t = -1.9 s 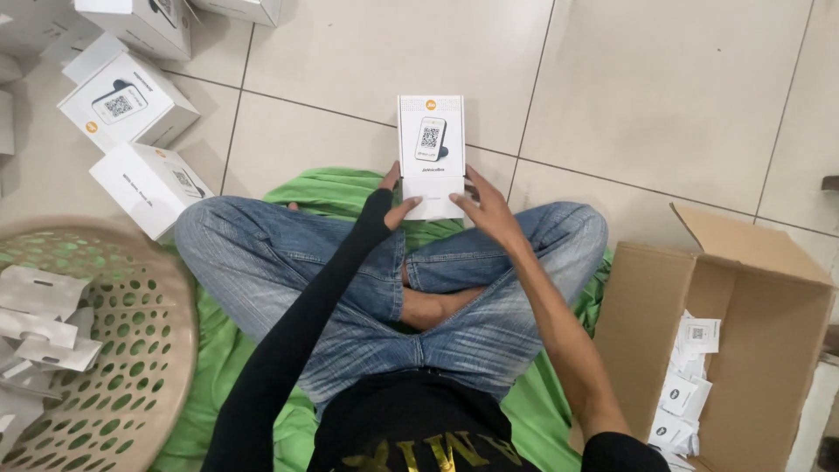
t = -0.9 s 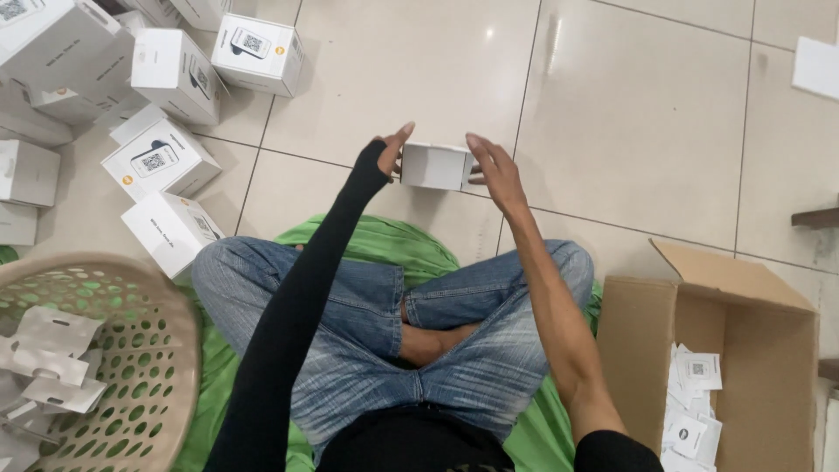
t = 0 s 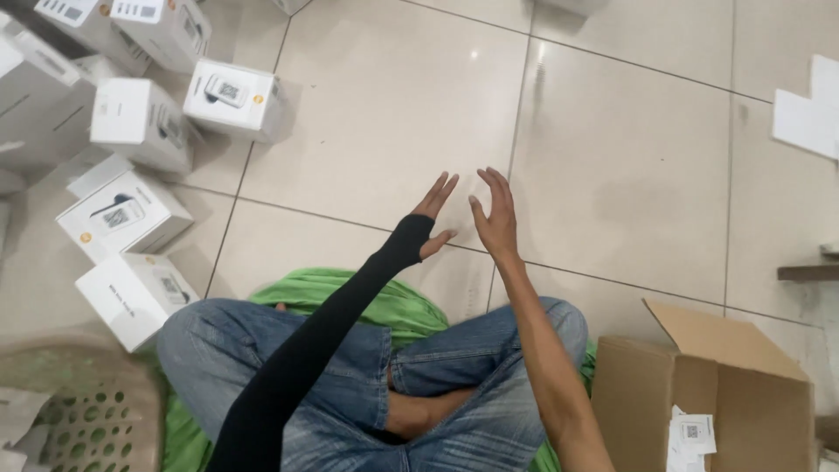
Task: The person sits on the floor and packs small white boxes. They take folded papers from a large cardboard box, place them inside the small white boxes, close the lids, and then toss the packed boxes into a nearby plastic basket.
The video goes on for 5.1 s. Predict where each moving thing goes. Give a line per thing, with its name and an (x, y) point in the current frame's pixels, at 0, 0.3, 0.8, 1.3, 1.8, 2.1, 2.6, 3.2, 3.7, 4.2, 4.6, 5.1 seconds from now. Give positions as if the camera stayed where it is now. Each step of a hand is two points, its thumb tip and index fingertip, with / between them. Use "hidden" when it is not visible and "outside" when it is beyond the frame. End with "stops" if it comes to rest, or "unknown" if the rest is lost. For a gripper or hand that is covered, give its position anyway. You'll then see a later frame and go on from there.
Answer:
white product box with QR picture: (136, 298) (136, 298) (99, 282) (115, 259) (481, 262) (474, 260) (432, 245) (491, 272) stops
bunch of folded paper leaflets: hidden hidden hidden hidden hidden hidden hidden hidden (718, 441) (698, 414) (684, 424) (695, 425)
left hand: (453, 232)/(452, 172) (280, 237)/(261, 194) (120, 245)/(34, 251) (256, 325)/(150, 260) (476, 209)/(482, 185) (480, 213)/(468, 220) (371, 201)/(386, 198) (437, 229)/(415, 190) (709, 403)/(762, 366) (685, 416)/(718, 387) (652, 421)/(722, 412) (676, 428)/(703, 426)
right hand: (472, 198)/(480, 172) (366, 218)/(364, 191) (139, 251)/(149, 245) (298, 323)/(260, 273) (514, 302)/(532, 267) (497, 303)/(493, 298) (419, 240)/(424, 207) (604, 348)/(642, 321) (704, 451)/(765, 461) (697, 440)/(767, 449) (670, 470)/(730, 452) (715, 463)/(735, 454)

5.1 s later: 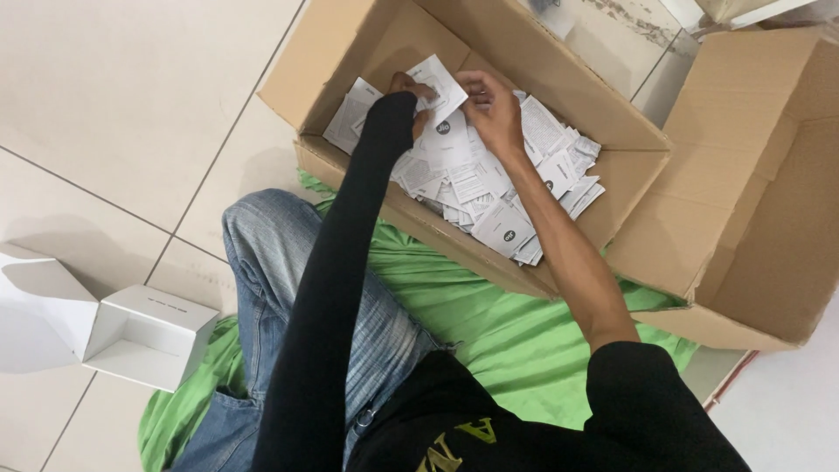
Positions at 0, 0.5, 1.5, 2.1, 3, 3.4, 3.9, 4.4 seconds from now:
white product box with QR picture: (149, 338) (149, 338) (149, 338) (149, 338) (182, 360) (203, 319) stops
bunch of folded paper leaflets: (437, 89) (421, 81) hidden (360, 154) (194, 355) stops
left hand: (427, 119)/(429, 91) (409, 109)/(406, 64) (419, 108)/(428, 97) (351, 172)/(340, 143) (170, 401)/(128, 415) outside outside outside
right hand: (462, 100)/(456, 78) (441, 98)/(450, 63) (521, 92)/(525, 85) (365, 170)/(377, 107) (114, 441)/(93, 433) outside outside outside

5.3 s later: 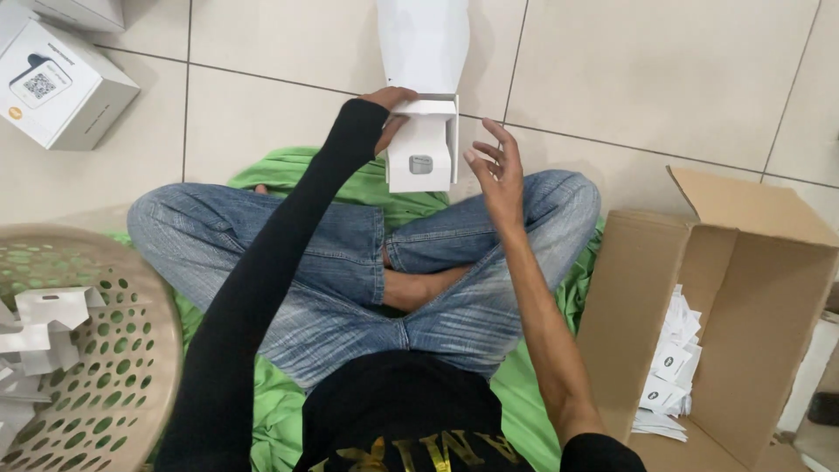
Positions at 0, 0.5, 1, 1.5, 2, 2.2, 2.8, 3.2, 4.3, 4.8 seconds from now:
white cardboard insert with slot and cutout: (421, 147) (421, 154) (434, 131) stops
folded white cardboard insert with round holes: hidden hidden hidden outside outside outside (357, 381) (453, 285) (480, 138) (465, 120)
left hand: (408, 120)/(412, 97) (404, 119)/(412, 104) (299, 251)/(290, 233) outside outside outside (339, 275)/(351, 253) (413, 310)/(409, 228) (452, 167)/(450, 105) (440, 149)/(440, 86)
right hand: (469, 157)/(489, 122) (449, 133)/(448, 121) (309, 208)/(295, 201) outside outside outside (358, 351)/(325, 320) (477, 308)/(459, 242) (510, 171)/(514, 110) (489, 155)/(507, 83)

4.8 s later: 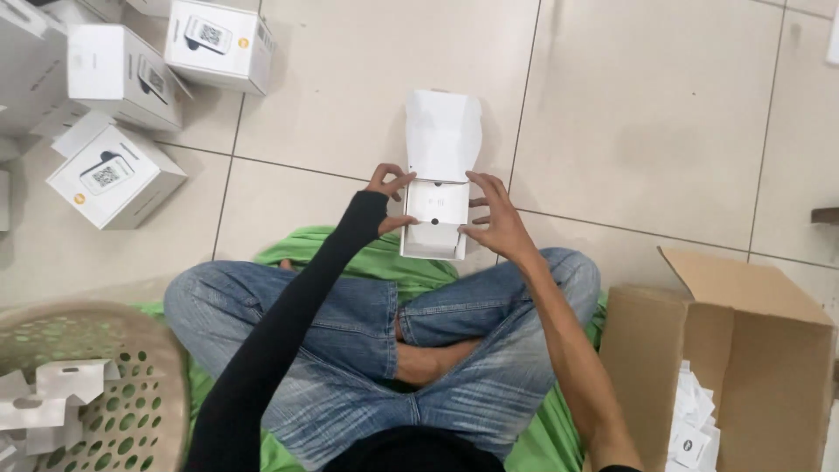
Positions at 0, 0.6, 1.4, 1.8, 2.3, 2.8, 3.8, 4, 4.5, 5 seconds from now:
white product box with QR picture: (435, 219) (442, 215) (439, 210) (429, 211) (431, 214) (450, 177) hidden hidden hidden hidden
white product box with QR picture: (115, 177) (115, 177) (115, 177) (115, 177) (115, 177) (115, 177) (115, 177) (115, 177) (115, 206) (335, 203)
left hand: (417, 229)/(415, 178) (433, 141)/(423, 120) (384, 210)/(376, 163) (409, 217)/(387, 188) (407, 248)/(393, 217) (438, 178)/(418, 141) (355, 251)/(330, 194) (218, 214)/(148, 169) (109, 234)/(109, 232) (284, 209)/(289, 181)
right hand: (458, 233)/(470, 174) (468, 147)/(481, 127) (497, 217)/(489, 198) (464, 220)/(472, 193) (448, 259)/(458, 231) (472, 180)/(480, 154) (417, 255)/(418, 213) (312, 236)/(301, 189) (135, 216)/(147, 182) (373, 237)/(387, 207)

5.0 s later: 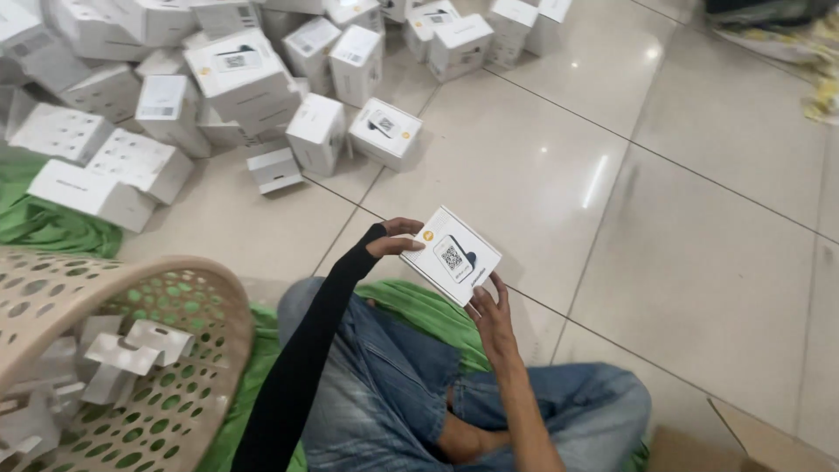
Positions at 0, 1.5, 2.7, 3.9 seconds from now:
white product box with QR picture: (451, 256) (503, 299) (538, 324) (538, 324)
left hand: (418, 246)/(423, 228) (458, 268)/(475, 263) (620, 375)/(654, 358) outside
right hand: (480, 291)/(489, 273) (495, 303)/(507, 278) outside/(718, 461) outside

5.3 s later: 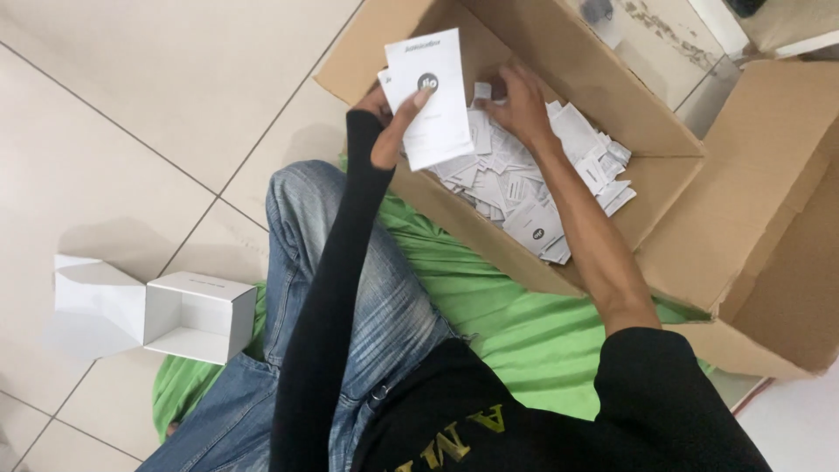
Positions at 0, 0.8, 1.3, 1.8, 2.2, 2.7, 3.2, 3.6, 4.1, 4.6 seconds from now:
white product box with QR picture: (199, 317) (199, 317) (199, 317) (199, 317) (193, 384) (228, 295) stops
bunch of folded paper leaflets: (429, 98) (331, 232) (296, 265) (249, 306) (207, 371) (207, 371) (207, 371) hidden hidden hidden
white cardboard insert with slot and cutout: hidden hidden hidden outside outside outside outside outside (180, 320) (181, 324)
left hand: (424, 99)/(425, 90) (322, 235)/(318, 215) (282, 263)/(288, 242) (246, 306)/(231, 295) (198, 411)/(143, 438) outside outside outside (146, 347)/(124, 348) (167, 358)/(154, 355)
right hand: (479, 101)/(493, 78) (492, 95)/(503, 71) (303, 251)/(285, 219) (222, 299)/(200, 285) (167, 403)/(130, 395) outside outside outside (153, 314)/(133, 315) (147, 330)/(132, 329)

